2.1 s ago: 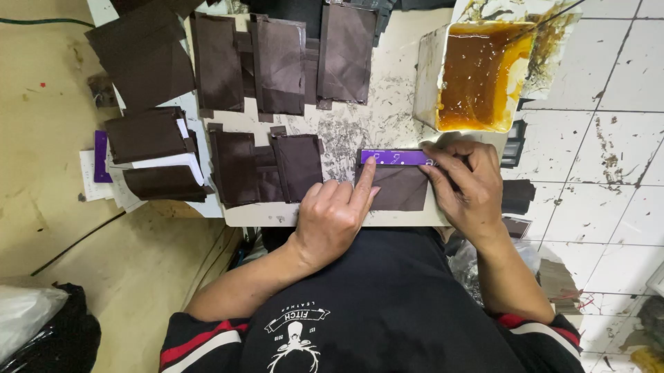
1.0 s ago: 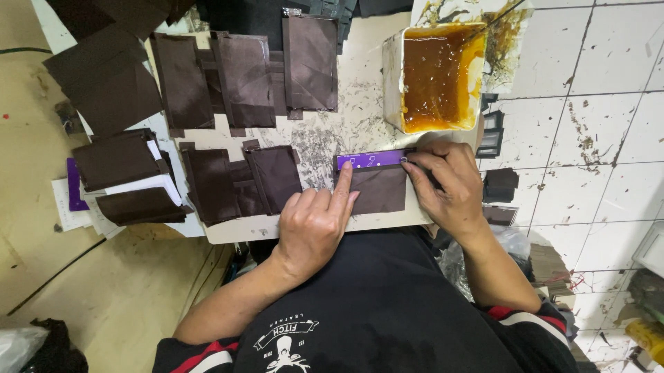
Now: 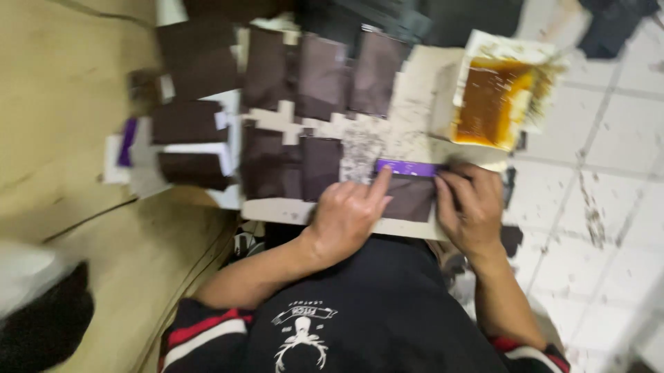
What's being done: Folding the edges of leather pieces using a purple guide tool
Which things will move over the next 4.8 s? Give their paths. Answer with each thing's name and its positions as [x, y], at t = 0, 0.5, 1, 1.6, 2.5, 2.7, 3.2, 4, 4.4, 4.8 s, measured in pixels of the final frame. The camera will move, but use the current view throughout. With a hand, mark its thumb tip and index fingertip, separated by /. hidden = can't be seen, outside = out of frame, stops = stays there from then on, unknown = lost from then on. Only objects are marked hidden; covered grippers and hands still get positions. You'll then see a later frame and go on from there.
brown lined leather piece: [265, 68] [267, 58] [274, 95] [414, 247] [408, 204] [408, 192] stops
left hand: [389, 197]/[390, 169] [255, 61]/[239, 50] [279, 111]/[256, 128] [409, 259]/[409, 229] [380, 198]/[380, 177] [379, 188]/[384, 166] [384, 178]/[391, 161] stops
right hand: [440, 177]/[440, 175] [446, 188]/[452, 187] [444, 213]/[463, 206] [419, 258]/[423, 254] [450, 197]/[463, 188] [448, 188]/[453, 177] [448, 182]/[447, 172] stops

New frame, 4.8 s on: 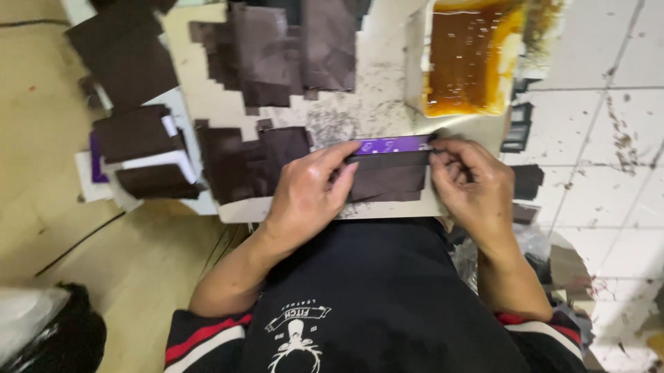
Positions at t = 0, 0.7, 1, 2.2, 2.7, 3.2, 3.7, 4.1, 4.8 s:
purple guide strip: [392, 145] [392, 145] [392, 145] [392, 145] [392, 145] [392, 145] [403, 136] [450, 138] [444, 153]
brown lined leather piece: [388, 171] [388, 171] [388, 171] [388, 171] [388, 171] [388, 171] [388, 171] [415, 150] hidden
brown lined leather piece: [388, 176] [388, 176] [389, 176] [390, 179] [390, 179] [390, 179] [390, 179] [398, 176] [111, 103]
left hand: [353, 165]/[361, 144] [350, 165]/[358, 144] [346, 170]/[342, 147] [372, 205]/[376, 171] [364, 229]/[369, 191] [358, 226]/[357, 198] [392, 211]/[387, 182] [393, 164]/[392, 132] [65, 54]/[77, 64]
right hand: [433, 157]/[433, 147] [433, 157]/[433, 148] [435, 157]/[441, 145] [395, 216]/[408, 158] [386, 227]/[411, 177] [435, 177]/[446, 150] [430, 154]/[439, 155] [468, 170]/[475, 173] [458, 183]/[470, 183]

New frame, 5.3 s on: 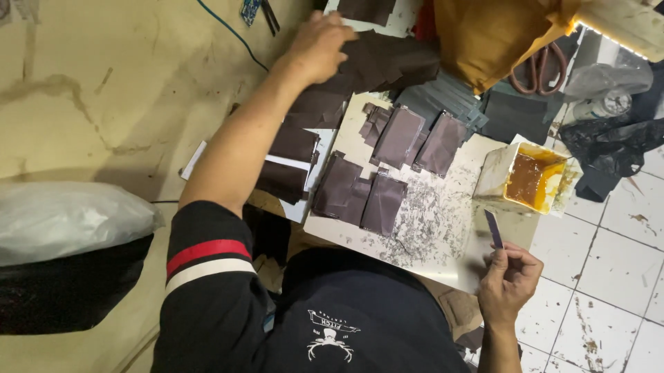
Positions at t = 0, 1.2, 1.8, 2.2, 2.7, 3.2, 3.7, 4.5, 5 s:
purple guide strip: [494, 230] [499, 233] [470, 245] [460, 234] [458, 234] [457, 234] [456, 232] [453, 232] [450, 230]
left hand: [346, 63]/[357, 37] [462, 229]/[466, 232] [439, 244]/[438, 233] [440, 236]/[445, 220] [441, 234]/[448, 217] [438, 234]/[445, 217] [442, 232]/[448, 213] [440, 233]/[446, 214] [428, 188]/[431, 173]
right hand: [503, 251]/[509, 256] [513, 252]/[529, 244] [498, 255]/[505, 244] [485, 241]/[489, 229] [483, 238]/[487, 227] [483, 237]/[486, 227] [487, 238]/[495, 232] [488, 238]/[487, 234] [451, 234]/[450, 223]

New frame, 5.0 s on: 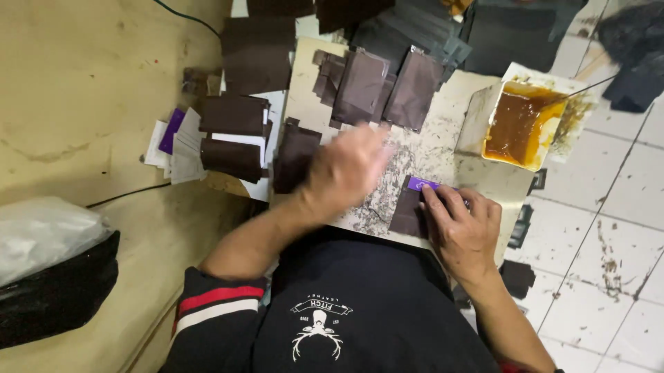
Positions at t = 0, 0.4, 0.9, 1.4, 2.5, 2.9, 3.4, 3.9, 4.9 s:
brown lined leather piece: [361, 88] [366, 90] [422, 241] [436, 248] [437, 214] [434, 211] [436, 210] [435, 211] [431, 213]
left hand: [392, 152]/[396, 134] [359, 70]/[349, 59] [415, 242]/[398, 227] [419, 243]/[419, 235] [410, 199]/[421, 183] [410, 195]/[421, 182] [413, 194]/[423, 182] [411, 194]/[420, 183] [404, 195]/[414, 182]
right hand: [425, 202]/[423, 189] [422, 209]/[426, 191] [431, 268]/[434, 251] [461, 247]/[484, 243] [480, 210]/[477, 197] [475, 211]/[478, 199] [476, 210]/[479, 200] [474, 210]/[478, 200] [470, 211]/[473, 201]

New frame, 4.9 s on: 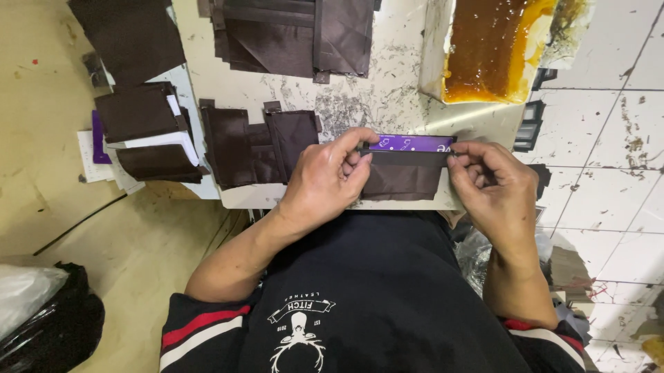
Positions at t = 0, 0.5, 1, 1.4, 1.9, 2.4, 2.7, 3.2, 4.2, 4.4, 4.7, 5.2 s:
purple guide strip: [412, 143] [412, 143] [412, 143] [412, 143] [412, 143] [412, 143] [412, 143] [412, 140] [448, 144] [435, 135] [445, 134] [448, 141]
brown lined leather piece: [405, 174] [403, 173] [406, 176] [406, 176] [406, 176] [406, 176] [406, 176] [406, 176] [225, 124] [136, 43] stops
left hand: [366, 162]/[376, 143] [368, 162]/[360, 141] [375, 189]/[378, 161] [375, 187]/[372, 152] [403, 223]/[405, 179] [358, 220]/[366, 191] [354, 224]/[361, 201] [415, 217]/[416, 184] [183, 91]/[213, 97] outside/[104, 3] [229, 83]/[248, 46] [390, 254]/[385, 192]
right hand: [452, 161]/[454, 148] [452, 159]/[455, 146] [429, 189]/[444, 157] [426, 185]/[440, 154] [372, 224]/[400, 165] [406, 217]/[435, 175] [410, 219]/[434, 181] [437, 153]/[448, 146] [456, 174]/[470, 175] [450, 165]/[461, 165] [458, 161]/[468, 160] [458, 170]/[474, 173]

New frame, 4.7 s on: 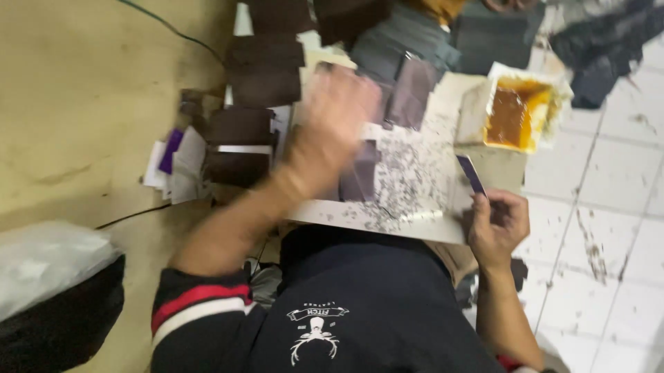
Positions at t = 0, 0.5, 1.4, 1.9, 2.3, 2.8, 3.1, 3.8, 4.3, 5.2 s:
purple guide strip: [472, 177] [474, 181] [451, 170] [444, 157] [448, 160] [479, 176] [489, 180] [443, 183] stops
brown lined leather piece: [282, 16] [282, 16] [282, 16] [282, 16] [350, 98] [456, 228] [447, 207] [438, 204] stops
left hand: [344, 106]/[370, 84] [425, 270]/[431, 209] [366, 114]/[362, 117] outside unknown
right hand: [484, 195]/[490, 196] [484, 201]/[496, 205] [469, 193]/[477, 189] [469, 174]/[474, 167] [463, 175]/[472, 164] [499, 192]/[506, 179] [512, 196]/[519, 184] [466, 190]/[466, 176] [465, 186]/[465, 174] [474, 183]/[477, 174]

